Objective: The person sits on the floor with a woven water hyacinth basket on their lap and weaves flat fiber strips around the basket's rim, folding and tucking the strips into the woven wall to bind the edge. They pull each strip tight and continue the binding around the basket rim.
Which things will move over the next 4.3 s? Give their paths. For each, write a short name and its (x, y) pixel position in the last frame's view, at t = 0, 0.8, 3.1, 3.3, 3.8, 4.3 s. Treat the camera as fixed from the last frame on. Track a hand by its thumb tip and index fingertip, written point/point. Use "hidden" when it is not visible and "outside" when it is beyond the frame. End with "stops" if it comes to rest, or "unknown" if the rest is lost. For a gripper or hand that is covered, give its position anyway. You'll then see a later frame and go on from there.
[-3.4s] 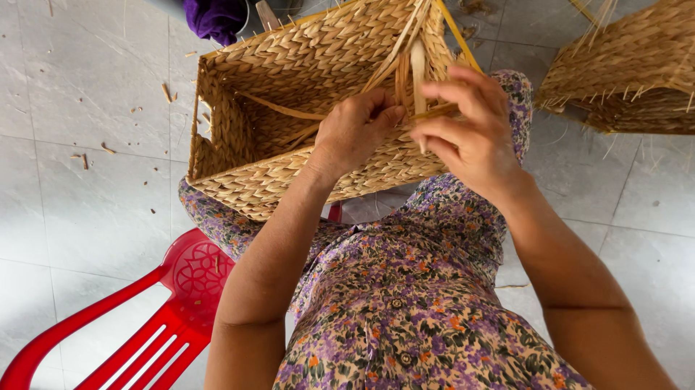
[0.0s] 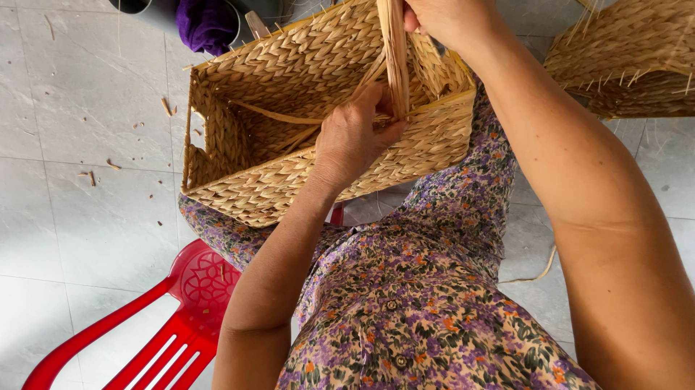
flat water hyacinth fiber strip: hidden (407, 115) (415, 34) (407, 44) (401, 47) (415, 61)
left hand: (403, 127)/(384, 108) (398, 109)/(389, 110) (422, 118)/(409, 103) (420, 119)/(405, 105) (416, 120)/(396, 99) (407, 103)/(396, 109)

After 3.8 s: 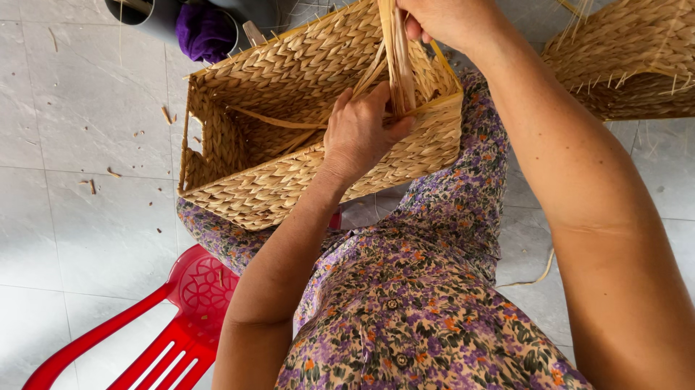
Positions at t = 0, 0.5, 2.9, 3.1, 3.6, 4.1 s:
flat water hyacinth fiber strip: (395, 52) (408, 66) (420, 45) (413, 48) (400, 60) (412, 68)
left hand: (411, 123)/(391, 103) (401, 106)/(390, 113) (418, 119)/(402, 109) (419, 126)/(403, 107) (411, 123)/(392, 104) (410, 108)/(402, 104)
right hand: outside/(393, 8) (449, 68)/(438, 55) outside/(422, 2) outside/(414, 8) (400, 22)/(398, 28) (446, 86)/(439, 67)

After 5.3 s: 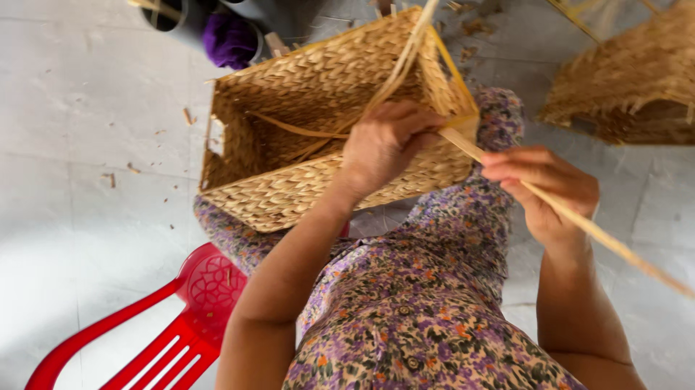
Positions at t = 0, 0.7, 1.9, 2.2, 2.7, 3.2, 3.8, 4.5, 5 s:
rectangular woven water hyacinth basket: (331, 125) (363, 102) (372, 93) (372, 92) (370, 103) (364, 105) (341, 130) (339, 130) (344, 125)
flat water hyacinth fiber strip: (559, 206) outside outside outside outside outside (466, 52) (468, 73) (459, 85)
left hand: (435, 137)/(437, 119) (482, 82)/(470, 73) (462, 61)/(455, 60) (460, 58)/(450, 56) (454, 63)/(443, 60) (446, 104)/(442, 86) (451, 119)/(441, 118) (465, 141)/(445, 130) (455, 140)/(442, 121)
right hand: (501, 175)/(497, 163) outside outside outside outside outside (482, 9)/(484, 10) (472, 37)/(470, 50) (466, 62)/(467, 74)

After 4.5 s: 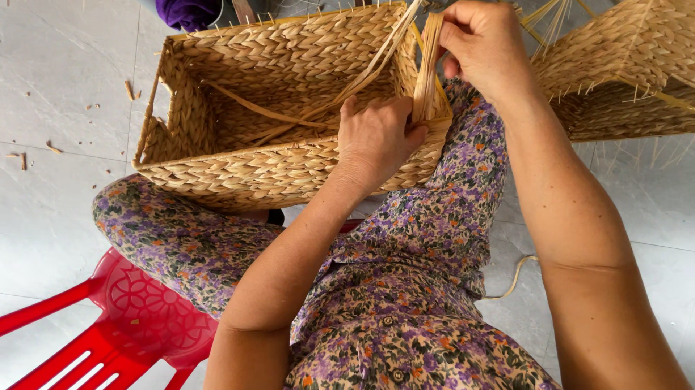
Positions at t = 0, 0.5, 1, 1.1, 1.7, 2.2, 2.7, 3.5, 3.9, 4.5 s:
rectangular woven water hyacinth basket: (291, 110) (298, 108) (312, 105) (311, 101) (310, 102) (300, 101) (290, 103) stops
flat water hyacinth fiber strip: (429, 60) (420, 75) (420, 71) (421, 63) (435, 114) (522, 152) (532, 137) (439, 69) (431, 68) (416, 81)
left hand: (425, 131)/(405, 119) (415, 131)/(402, 111) (420, 79)/(411, 69) (421, 80)/(409, 74) (429, 72)/(415, 76) (419, 99)/(409, 92) (412, 125)/(411, 111) (415, 124)/(401, 116) (413, 127)/(401, 111) (412, 131)/(402, 110)
right hand: (434, 20)/(431, 35) (427, 54)/(428, 68) (429, 109)/(425, 90) (423, 104)/(422, 90) (415, 118)/(409, 87) (478, 136)/(477, 135) (486, 120)/(486, 110) (450, 35)/(442, 36) (445, 35)/(433, 39) (417, 55)/(412, 60)

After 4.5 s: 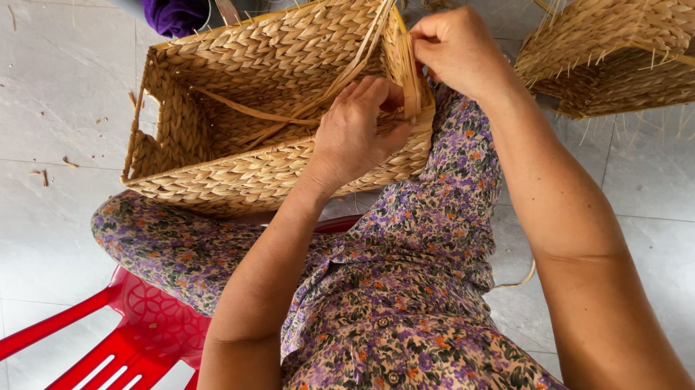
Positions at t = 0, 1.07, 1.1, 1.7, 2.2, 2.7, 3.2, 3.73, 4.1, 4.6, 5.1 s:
flat water hyacinth fiber strip: (408, 70) (458, 168) (455, 170) (547, 113) (455, 50) (440, 58) (423, 73) (420, 79) (419, 85) (480, 144) (509, 126)
left hand: (407, 124)/(394, 103) (414, 105)/(395, 110) (413, 105)/(394, 109) (416, 120)/(415, 108) (411, 116)/(404, 108) (415, 120)/(403, 114) (411, 123)/(397, 102) (433, 122)/(402, 105) (419, 102)/(407, 106) (424, 103)/(404, 111) (415, 127)/(413, 103)
right hand: (409, 42)/(405, 47) (472, 160)/(474, 126) (455, 155)/(455, 123) (511, 116)/(501, 109) (482, 25)/outside (449, 23)/(435, 28) (414, 43)/(406, 44) (437, 80)/(425, 51) (416, 134)/(430, 118) (518, 166)/(532, 138) (521, 129)/(493, 148)

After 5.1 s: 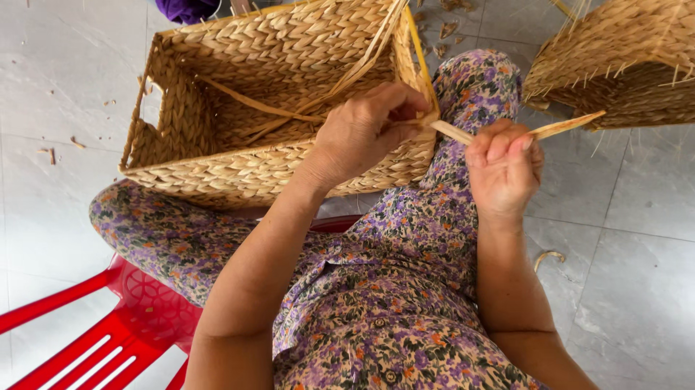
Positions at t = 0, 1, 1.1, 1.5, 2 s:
flat water hyacinth fiber strip: (516, 135) (534, 123) (540, 122) (541, 106) (560, 100)
left hand: (419, 132)/(418, 108) (400, 136)/(377, 128) (416, 140)/(389, 118) (405, 110)/(381, 112) (337, 108)/(326, 114)
right hand: (528, 140)/(498, 157) (562, 122)/(532, 132) (568, 121)/(539, 133) (595, 99)/(562, 117) (600, 84)/(566, 96)

